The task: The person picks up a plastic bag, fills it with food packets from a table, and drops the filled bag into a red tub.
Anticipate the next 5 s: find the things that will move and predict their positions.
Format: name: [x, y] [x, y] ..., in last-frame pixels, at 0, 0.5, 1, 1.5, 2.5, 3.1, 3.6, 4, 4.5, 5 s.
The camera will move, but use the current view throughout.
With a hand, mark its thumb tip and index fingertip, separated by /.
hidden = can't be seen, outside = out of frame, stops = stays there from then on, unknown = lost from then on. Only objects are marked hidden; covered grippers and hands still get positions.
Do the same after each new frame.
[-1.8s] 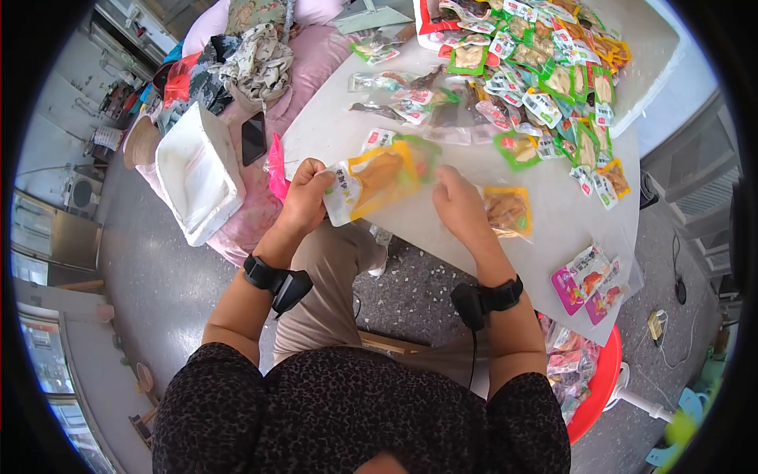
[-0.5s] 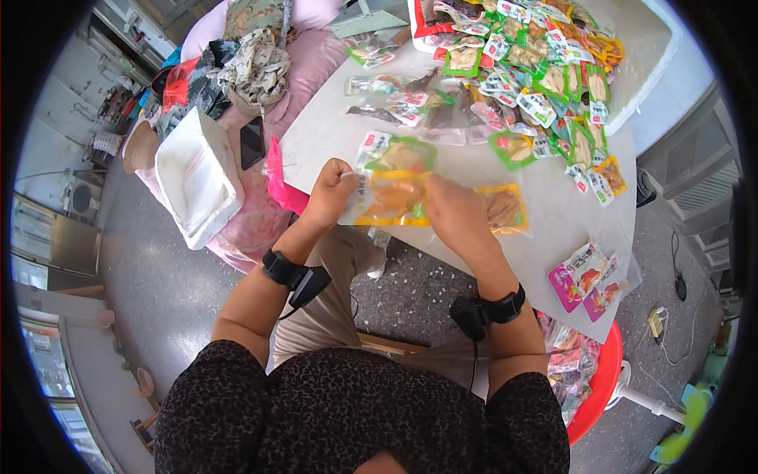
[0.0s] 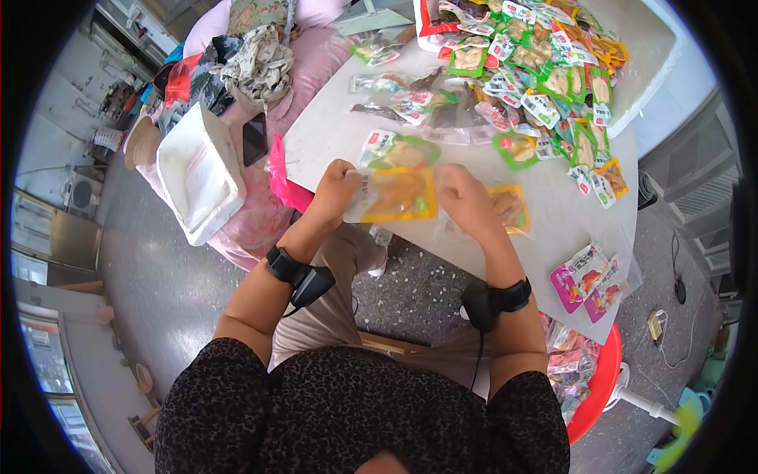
clear plastic bag with yellow snack packet: [493, 207] [490, 207] [493, 208] [495, 209] [480, 198] [476, 199] [439, 211] [444, 216] [429, 218] [425, 213]
yellow snack packet: [392, 194] [398, 201] [395, 209] [406, 217] [464, 188] [479, 194] [459, 213] [433, 238] [426, 250] [431, 226]
left hand: [361, 177]/[357, 174] [378, 191]/[391, 186] [375, 199]/[391, 193] [389, 199]/[398, 193] [422, 193]/[415, 175] [428, 176]/[418, 154] [417, 203]/[417, 197] [447, 181]/[449, 177] [428, 226]/[434, 193] [390, 206]/[410, 181]
right hand: [445, 190]/[444, 171] [433, 198]/[430, 180] [426, 203]/[428, 194] [434, 197]/[437, 190] [418, 209]/[416, 204] [422, 204]/[418, 191] [452, 187]/[448, 175] [463, 191]/[462, 172] [454, 201]/[449, 172] [468, 184]/[462, 181]

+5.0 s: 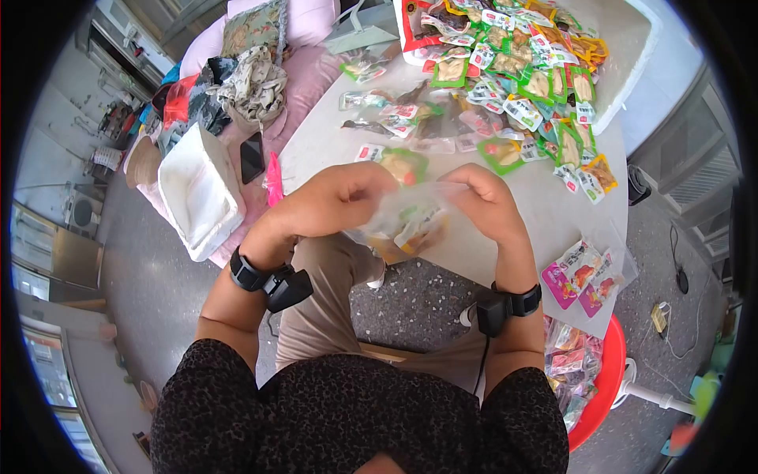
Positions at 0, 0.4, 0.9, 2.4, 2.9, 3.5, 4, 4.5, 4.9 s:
clear plastic bag with yellow snack packet: [409, 217] [414, 208] [381, 252] [537, 438] [547, 410] [560, 422] [572, 423] hidden hidden
yellow snack packet: [415, 229] [423, 228] [384, 266] [532, 420] [539, 403] [553, 417] hidden hidden hidden
left hand: [375, 212]/[392, 188] [378, 197]/[394, 179] [343, 207]/[366, 208] [357, 281]/[357, 283] [359, 280]/[360, 281] [362, 278]/[361, 279] [362, 280]/[362, 281] [353, 281]/[353, 280] [292, 248]/[295, 248]
right hand: [448, 188]/[443, 185] [455, 170]/[449, 173] [449, 228]/[445, 227] [547, 419]/[544, 419] [555, 407]/[554, 409] [577, 428]/[573, 429] [591, 361]/[591, 360] [521, 342]/[523, 338] [460, 313]/[465, 306]

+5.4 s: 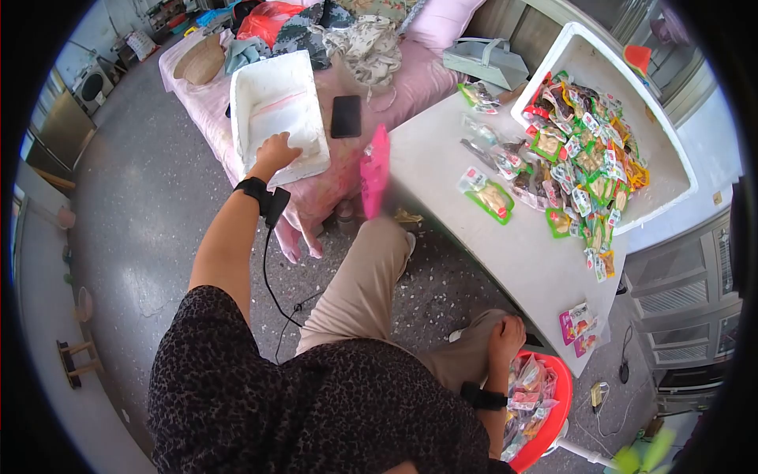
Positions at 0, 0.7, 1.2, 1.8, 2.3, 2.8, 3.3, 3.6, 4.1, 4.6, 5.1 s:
clear plastic zip bag: [275, 123] [282, 123] [424, 172] [450, 308] [466, 304] [445, 301] [471, 288] [476, 299] [548, 276] [558, 245] [553, 258]
left hand: [297, 148]/[286, 136] [276, 125]/[273, 128] [405, 215]/[411, 207] [422, 342]/[431, 338] [457, 283]/[457, 292] [448, 291]/[448, 295] [463, 314]/[458, 313] [464, 303]/[459, 302] [513, 268]/[511, 261] [520, 243]/[517, 232] [480, 206]/[481, 176]
right hand: [501, 325]/[506, 319] [501, 325]/[504, 320] [494, 311]/[494, 305] [469, 300]/[467, 299] [470, 314]/[474, 309] [444, 329]/[448, 326] [467, 300]/[463, 303] [485, 299]/[481, 301] [526, 276]/[535, 263] [543, 239]/[548, 230] [534, 239]/[536, 232]

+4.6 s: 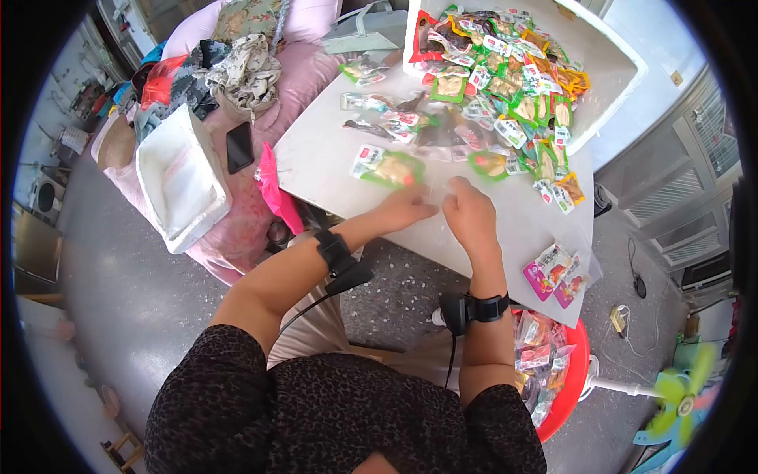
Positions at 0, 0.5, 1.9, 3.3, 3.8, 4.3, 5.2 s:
clear plastic zip bag: [480, 196] [487, 210] [476, 217] [469, 219] [468, 218] [474, 216] [484, 221]
green snack packet with white label: [388, 167] [393, 171] [392, 204] [401, 205] [423, 220] [450, 217] [483, 223]
left hand: [431, 210]/[427, 198] [380, 185]/[371, 153] [366, 198]/[367, 191] [377, 193]/[380, 176] [417, 206]/[418, 186] [425, 208]/[425, 175] [488, 183]/[496, 169]
right hand: [452, 197]/[455, 184] [452, 198]/[454, 188] [441, 203]/[442, 194] [436, 205]/[435, 194] [439, 202]/[439, 188] [442, 199]/[442, 186] [448, 205]/[450, 195]

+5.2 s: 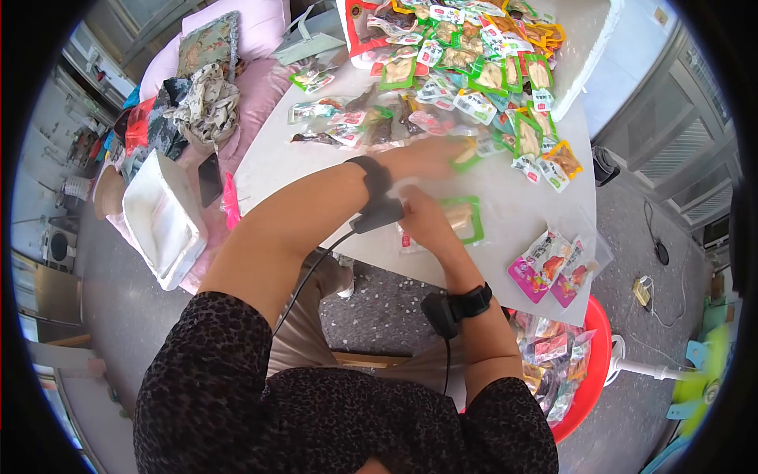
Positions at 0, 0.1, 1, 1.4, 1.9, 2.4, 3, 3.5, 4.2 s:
green snack packet with white label: [474, 154] [474, 154] [357, 200] [359, 213] [365, 215] [366, 215] [358, 229] [335, 233] [350, 222]
left hand: [453, 173]/[461, 154] [459, 172]/[473, 151] [346, 216]/[354, 208] [340, 198]/[330, 166] [348, 200]/[341, 175] [346, 208]/[348, 176] [342, 233]/[354, 197] [332, 219]/[338, 213] [347, 208]/[360, 197]

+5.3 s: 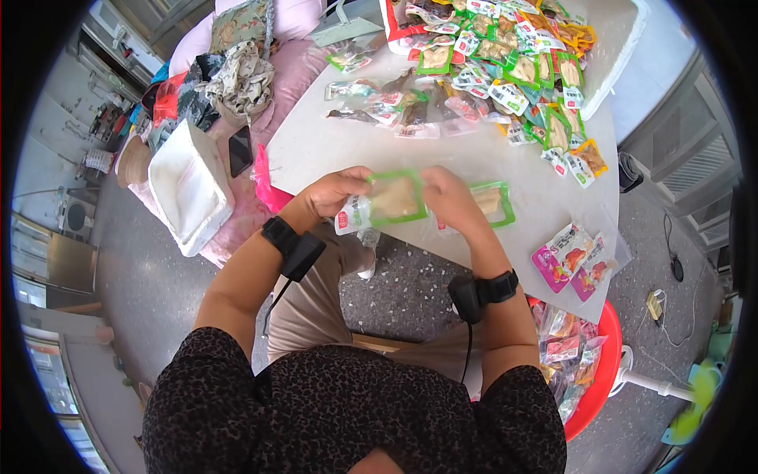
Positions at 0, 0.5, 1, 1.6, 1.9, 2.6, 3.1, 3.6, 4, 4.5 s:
clear plastic zip bag: [477, 200] [473, 200] [472, 199] [470, 199] [472, 199] [476, 198] [472, 196] [463, 190] stops
green snack packet with white label: [484, 206] [481, 206] [482, 206] [493, 210] [495, 208] [487, 202] [484, 201] [478, 193] stops
green snack packet with white label: [383, 201] [411, 205] [409, 204] [464, 195] [471, 191] [478, 190] [476, 189] [470, 181] stops
small green and clear snack packet: [348, 58] [348, 58] [348, 58] [348, 58] [348, 58] [348, 58] [348, 58] [348, 49] [349, 48] [381, 63]
left hand: [368, 187]/[375, 180] [401, 185]/[398, 177] [392, 237]/[393, 208] [414, 228]/[424, 215] [407, 237]/[422, 228] [368, 168]/[375, 157] [332, 89]/[332, 81] [350, 67]/[349, 50] [349, 69]/[351, 64] [374, 84]/[380, 77]

